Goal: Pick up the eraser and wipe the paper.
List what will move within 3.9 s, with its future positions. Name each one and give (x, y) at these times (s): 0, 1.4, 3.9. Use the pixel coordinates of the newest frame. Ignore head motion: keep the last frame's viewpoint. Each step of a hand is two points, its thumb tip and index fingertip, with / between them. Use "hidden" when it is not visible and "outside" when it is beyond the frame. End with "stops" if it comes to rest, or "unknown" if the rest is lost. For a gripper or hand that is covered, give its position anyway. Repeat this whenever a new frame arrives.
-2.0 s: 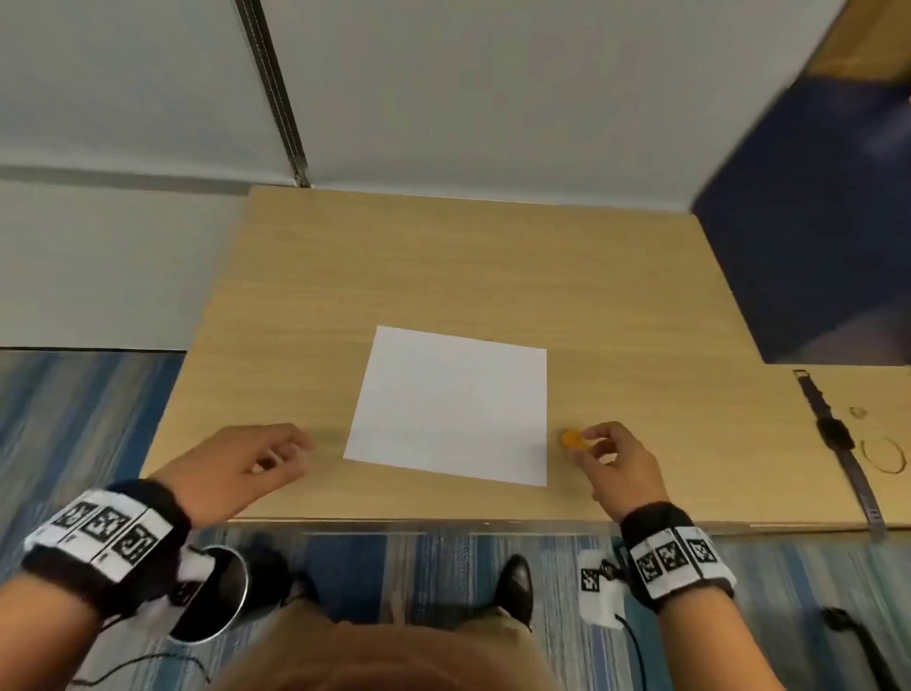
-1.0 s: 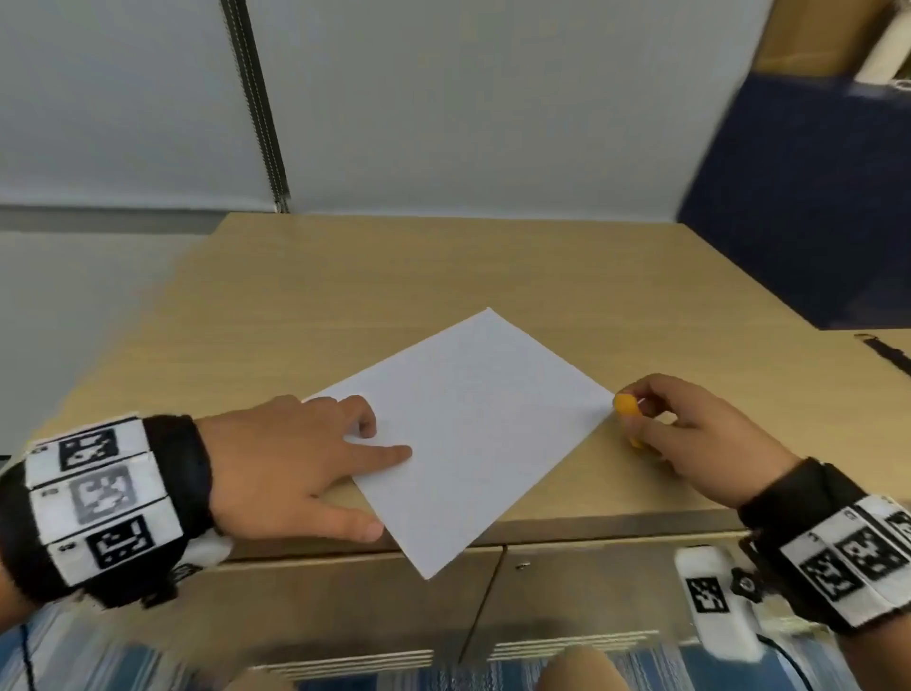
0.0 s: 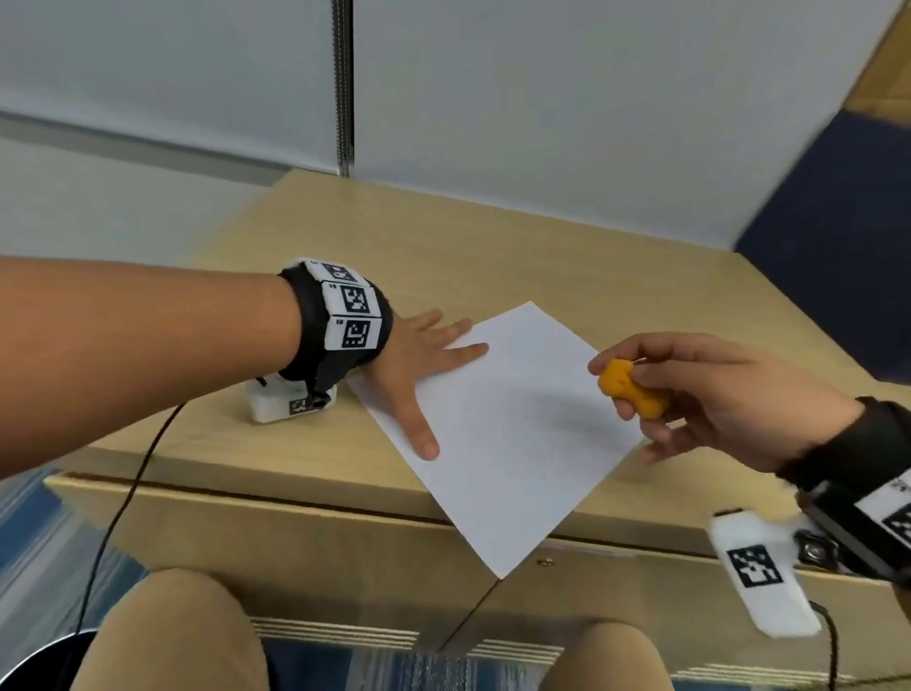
orange eraser: (632, 388) (465, 435) (500, 347)
white sheet of paper: (505, 427) (500, 446) (509, 430)
left hand: (427, 454)/(481, 340) (426, 466)/(487, 346) (479, 453)/(473, 329)
right hand: (629, 375)/(590, 377) (464, 453)/(481, 429) (497, 346)/(522, 351)

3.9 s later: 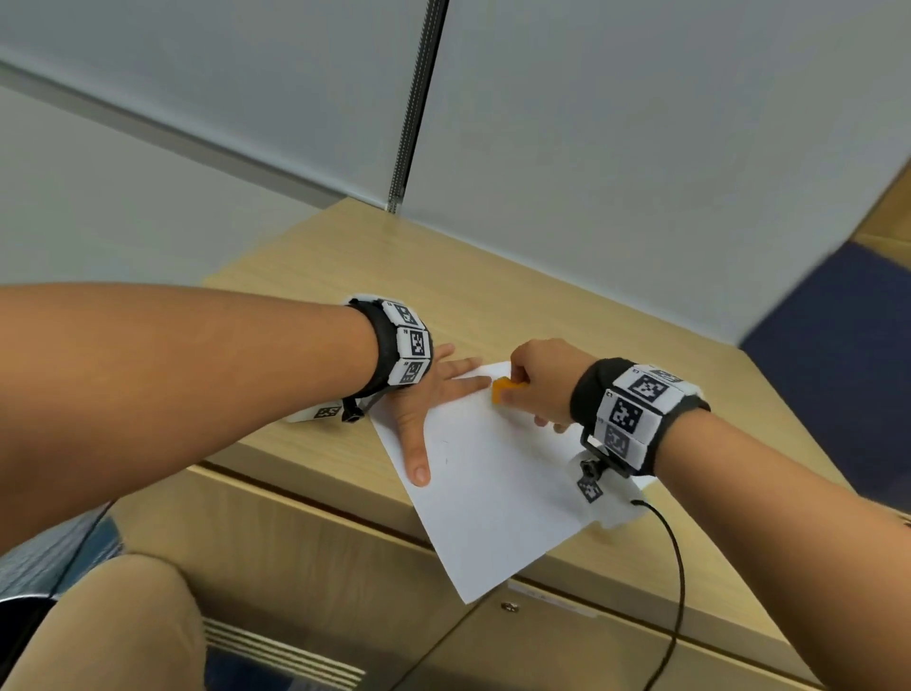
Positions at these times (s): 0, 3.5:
orange eraser: (504, 389) (509, 370)
white sheet of paper: (498, 467) (483, 488)
left hand: (468, 478)/(482, 369) (461, 461)/(484, 362)

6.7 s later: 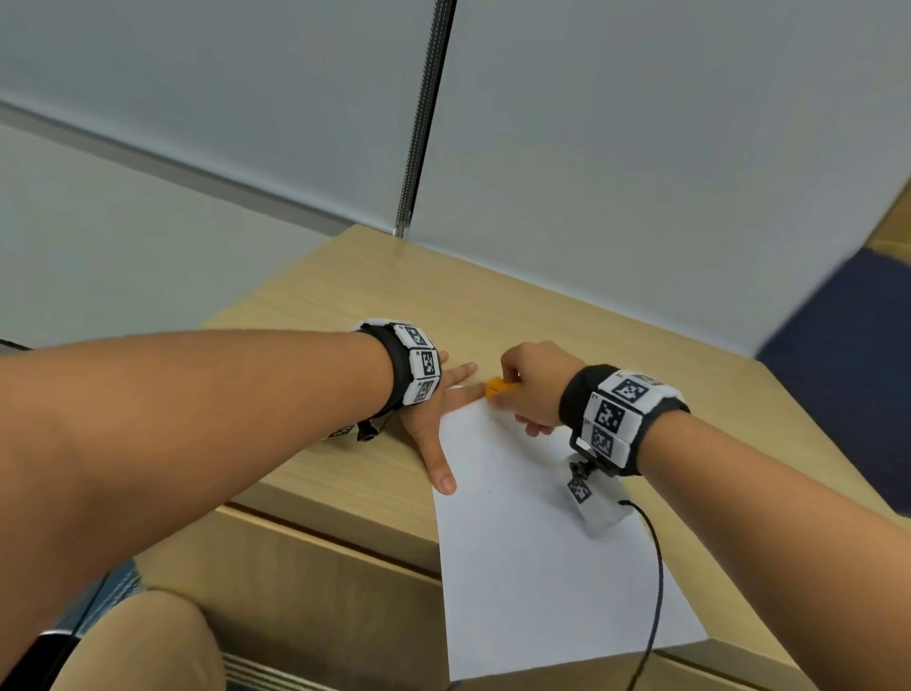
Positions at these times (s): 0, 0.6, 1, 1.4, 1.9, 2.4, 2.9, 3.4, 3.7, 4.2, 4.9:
orange eraser: (498, 386) (506, 422) (479, 426) (460, 402) (441, 433) (458, 394) (507, 398) (527, 434) (482, 431) (474, 451) (475, 424)
white sheet of paper: (541, 534) (536, 493) (527, 496) (527, 498) (528, 494) (529, 496) (534, 479) (529, 475) (541, 482) stops
left hand: (445, 490)/(488, 379) (450, 506)/(466, 398) (426, 487)/(483, 382) (426, 482)/(477, 387) (418, 482)/(468, 384) (438, 479)/(471, 380) (429, 486)/(477, 371) (449, 481)/(454, 385) (450, 489)/(481, 387) stops
right hand: (497, 391)/(515, 397) (502, 414)/(523, 421) (473, 428)/(489, 425) (450, 402)/(466, 402) (431, 448)/(454, 429) (452, 398)/(475, 401) (501, 398)/(523, 405) (519, 429)/(545, 439) (469, 437)/(480, 425) (462, 451)/(472, 445) (463, 429)/(476, 426)

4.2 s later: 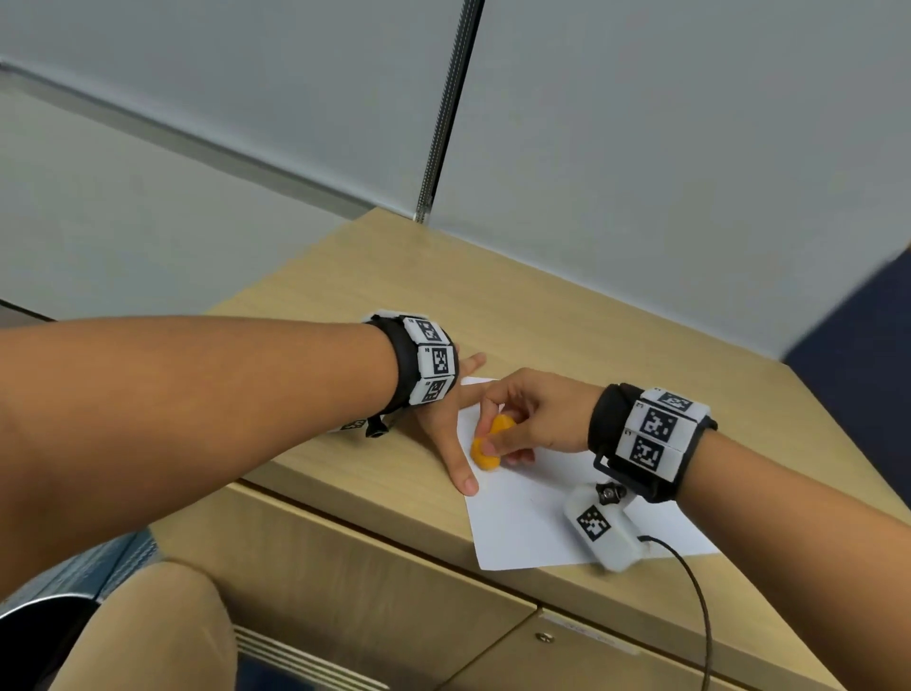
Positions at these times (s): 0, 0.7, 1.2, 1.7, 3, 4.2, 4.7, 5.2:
orange eraser: (491, 443) (493, 416) (558, 442) (529, 429) (504, 431) (485, 427) (501, 399) (519, 403)
left hand: (467, 485)/(505, 379) (465, 484)/(506, 381) (477, 501)/(499, 377) (474, 475)/(499, 367) (464, 487)/(514, 381) unknown
right hand: (480, 442)/(490, 436) (481, 420)/(493, 418) (551, 458)/(556, 440) (521, 447)/(530, 428) (492, 447)/(503, 432) (475, 434)/(503, 427) (492, 405)/(516, 406) (506, 410)/(532, 409)

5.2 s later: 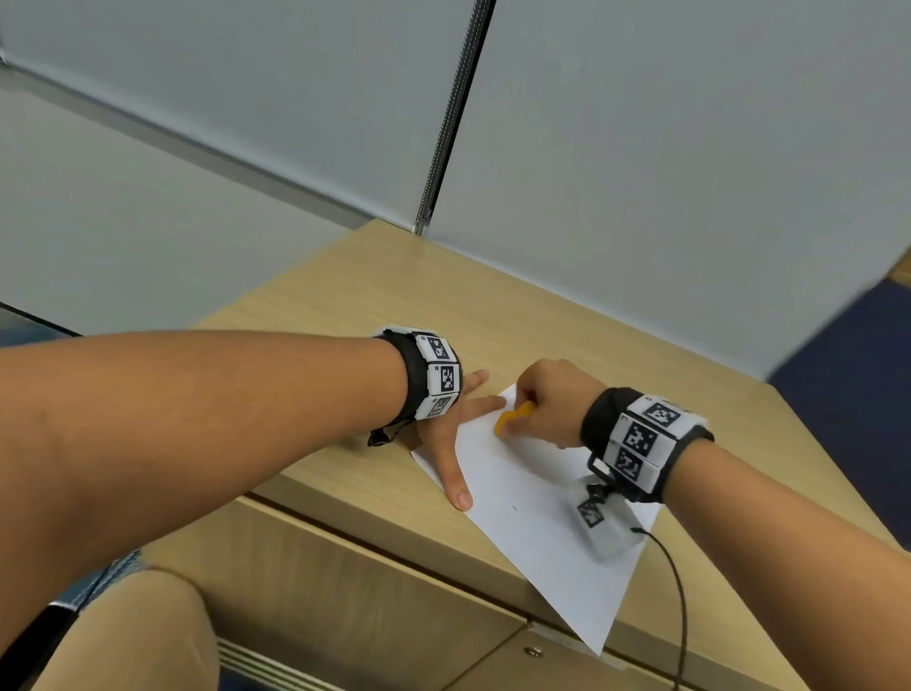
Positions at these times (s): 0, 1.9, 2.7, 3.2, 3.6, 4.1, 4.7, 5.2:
orange eraser: (514, 417) (502, 405) (513, 395) (510, 399) (515, 402) (557, 451) (547, 453) (483, 450)
right hand: (501, 424)/(526, 424) (494, 410)/(513, 414) (506, 400)/(530, 400) (507, 400)/(533, 400) (507, 405)/(535, 402) (562, 444)/(595, 460) (539, 464)/(552, 451) (465, 458)/(484, 446)

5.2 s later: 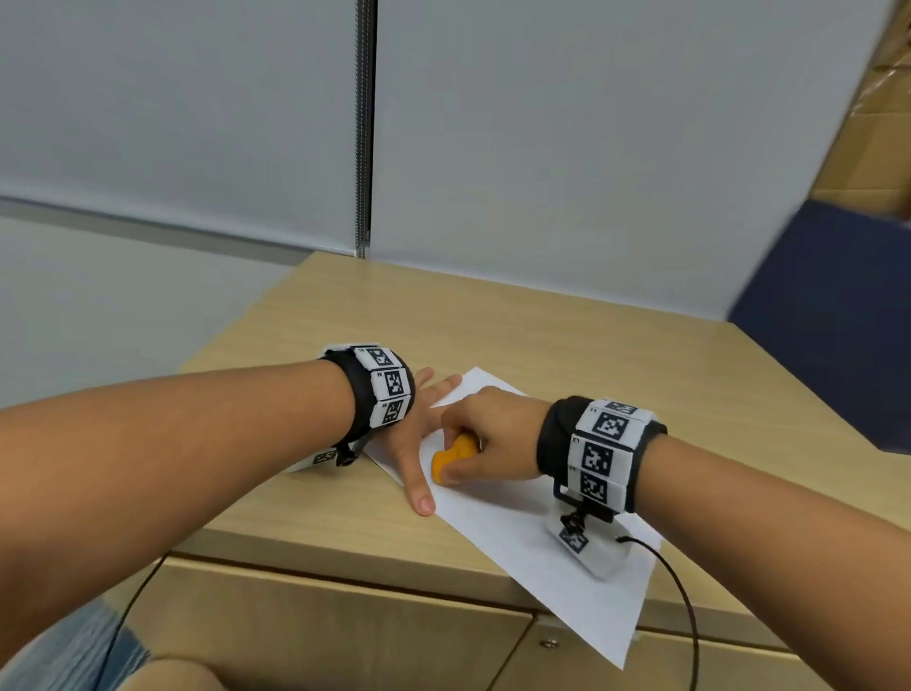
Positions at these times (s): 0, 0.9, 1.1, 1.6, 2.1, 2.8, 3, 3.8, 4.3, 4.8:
orange eraser: (453, 457) (444, 453) (464, 414) (525, 446) (507, 438) (457, 452) (465, 446) (495, 428) (560, 449) (539, 445)
white sheet of paper: (520, 499) (523, 504) (528, 492) (518, 486) (498, 495) (506, 490) (511, 487) (514, 488) (515, 490) (503, 515)
left hand: (427, 512)/(469, 417) (421, 504)/(463, 416) (420, 501)/(480, 392) (431, 517)/(456, 399) (442, 524)/(489, 413) (437, 531)/(471, 440) (441, 530)/(487, 413) (443, 528)/(493, 409) (490, 536)/(478, 419) (453, 516)/(484, 394)
right hand: (435, 470)/(454, 453) (437, 463)/(459, 452) (459, 419)/(484, 414) (524, 439)/(542, 440) (500, 441)/(505, 427) (442, 467)/(468, 465) (473, 420)/(503, 418) (492, 421)/(522, 419) (551, 454)/(581, 447) (533, 461)/(529, 441)

